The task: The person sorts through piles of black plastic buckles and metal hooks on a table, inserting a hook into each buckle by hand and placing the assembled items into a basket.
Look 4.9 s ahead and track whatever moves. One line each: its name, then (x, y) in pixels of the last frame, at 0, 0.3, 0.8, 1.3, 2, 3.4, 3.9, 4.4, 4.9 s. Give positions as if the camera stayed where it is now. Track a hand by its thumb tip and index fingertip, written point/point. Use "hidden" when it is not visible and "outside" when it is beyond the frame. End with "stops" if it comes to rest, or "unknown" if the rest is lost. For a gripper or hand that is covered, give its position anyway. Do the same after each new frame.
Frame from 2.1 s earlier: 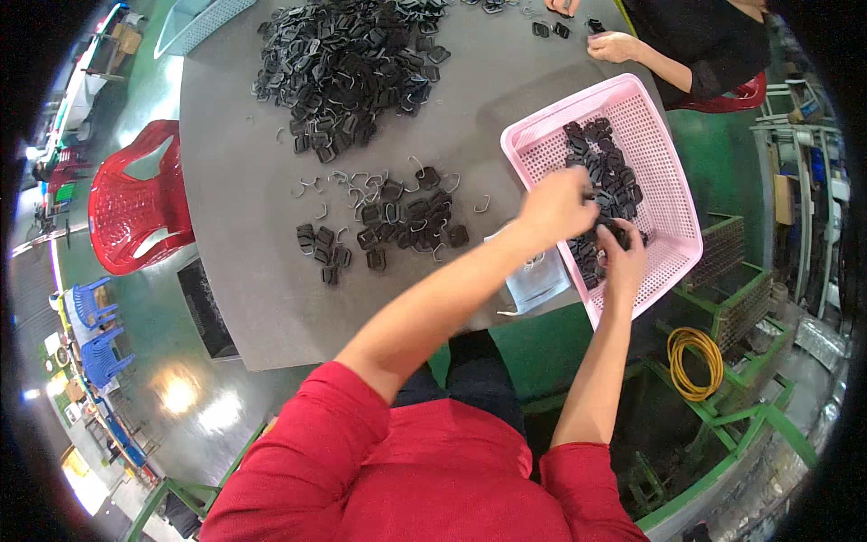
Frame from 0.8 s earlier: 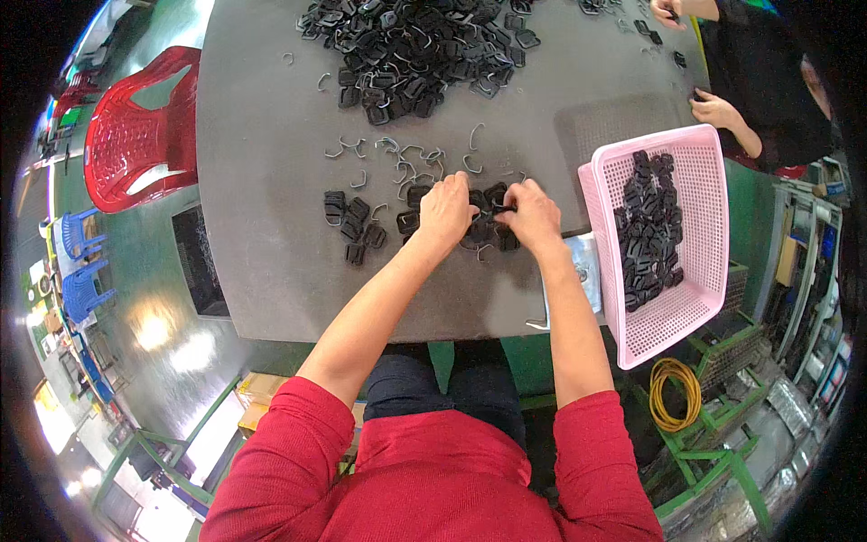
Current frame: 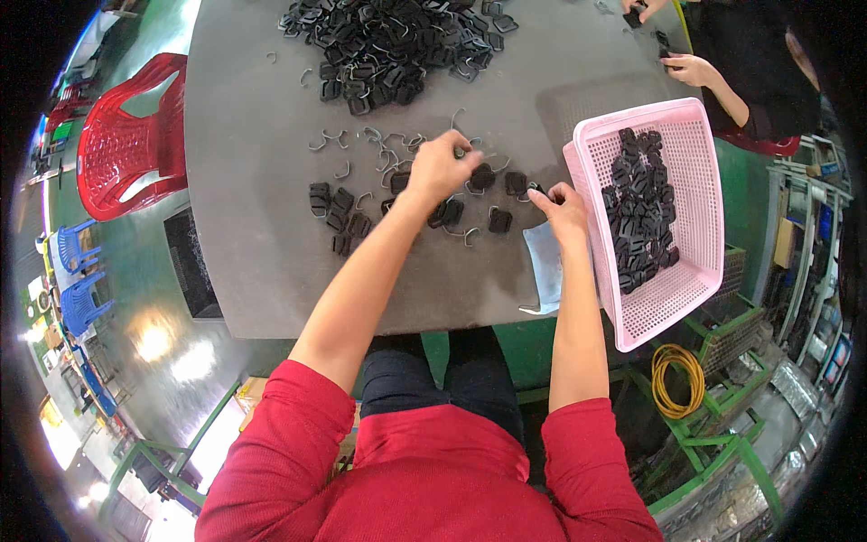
handful of black plastic buckles: (539, 191) (551, 212) (518, 181) (658, 244) hidden hidden hidden hidden hidden
handful of black plastic buckles: (462, 153) (478, 169) (481, 202) (530, 195) hidden hidden hidden hidden hidden
handful of black plastic buckles: hidden hidden hidden hidden (406, 176) (354, 212) (371, 203) (364, 233) (357, 266)
handful of black plastic buckles: hidden hidden hidden hidden (433, 178) (475, 187) (466, 175) (452, 192) (435, 214)
left hand: (478, 160)/(463, 148) (488, 178)/(473, 163) (496, 211)/(493, 196) (550, 202)/(536, 190) (408, 180)/(390, 162) (360, 184)/(364, 186) (394, 199)/(387, 204) (380, 217)/(377, 221) (361, 253)/(364, 245)
right hand: (529, 191)/(547, 201) (549, 195)/(554, 201) (505, 186)/(521, 176) (641, 226)/(647, 229) (439, 181)/(446, 170) (454, 192)/(464, 187) (463, 183)/(477, 162) (441, 201)/(455, 196) (405, 205)/(411, 204)

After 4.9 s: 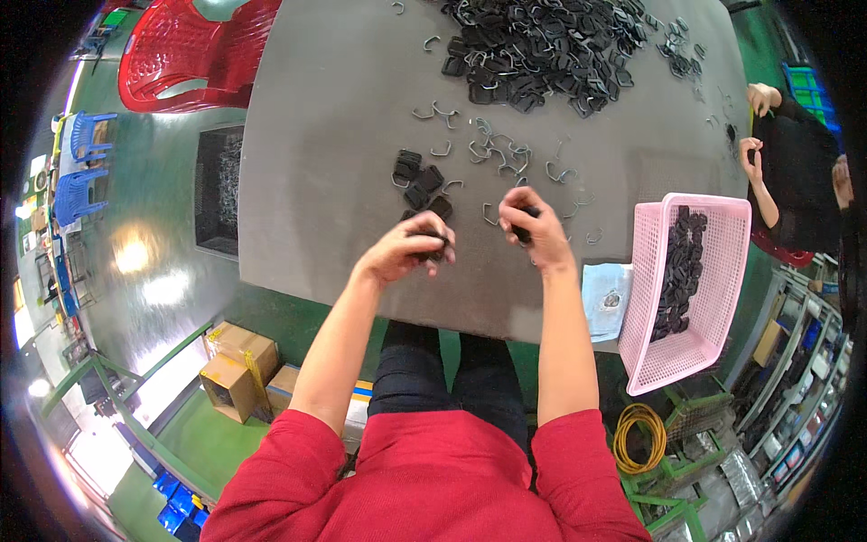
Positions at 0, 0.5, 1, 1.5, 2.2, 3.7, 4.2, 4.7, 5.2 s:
handful of black plastic buckles: (429, 249) (398, 168) (364, 176) (399, 187) (366, 233) hidden hidden hidden hidden
handful of black plastic buckles: (523, 225) (477, 225) (448, 194) (473, 197) (451, 166) (668, 312) hidden hidden hidden
black plastic buckle: (476, 236) (476, 236) (476, 236) (476, 236) (387, 231) hidden hidden hidden hidden
scattered metal hooks: (499, 149) (499, 149) (499, 149) (499, 149) (499, 149) (499, 149) (432, 157) (355, 162) (283, 174)
left hand: (440, 238)/(442, 231) (412, 177)/(398, 157) (376, 157)/(387, 154) (418, 188)/(402, 182) (374, 240)/(386, 214) (602, 236)/(615, 215) (473, 136)/(464, 106) (545, 272)/(566, 251) (305, 156)/(294, 133)
right hand: (500, 207)/(501, 208) (465, 213)/(468, 210) (442, 202)/(457, 189) (459, 172)/(455, 168) (445, 178)/(457, 161) (662, 308)/(678, 302) (669, 299)/(678, 289) (668, 279)/(676, 267) (622, 240)/(624, 226)

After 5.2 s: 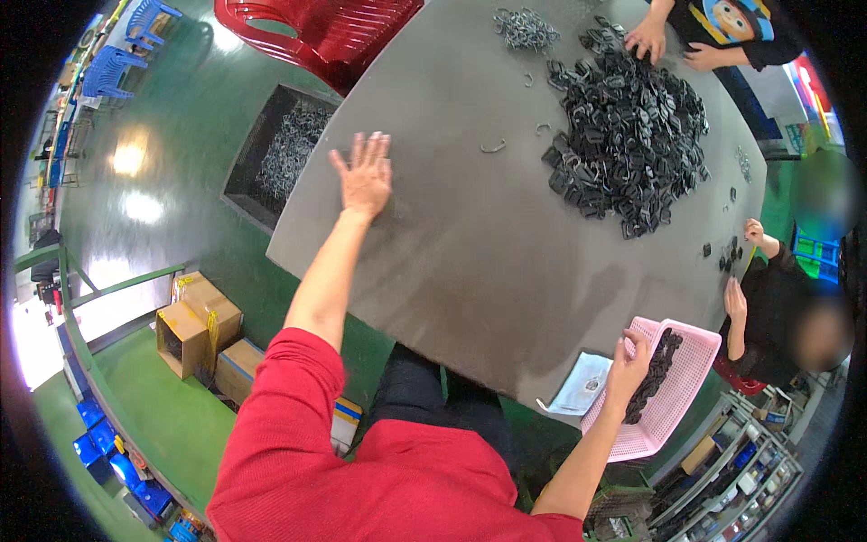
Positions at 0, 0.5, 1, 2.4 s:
pile of metal hooks: (524, 30) (524, 30) (514, 62) (390, 220)
left hand: (385, 164)/(385, 137) (323, 177)/(319, 150) (324, 188)/(322, 159) (327, 183)/(325, 155)
right hand: (622, 343)/(628, 333) (531, 91)/(539, 78) (485, 49)/(483, 36) (511, 60)/(534, 43)

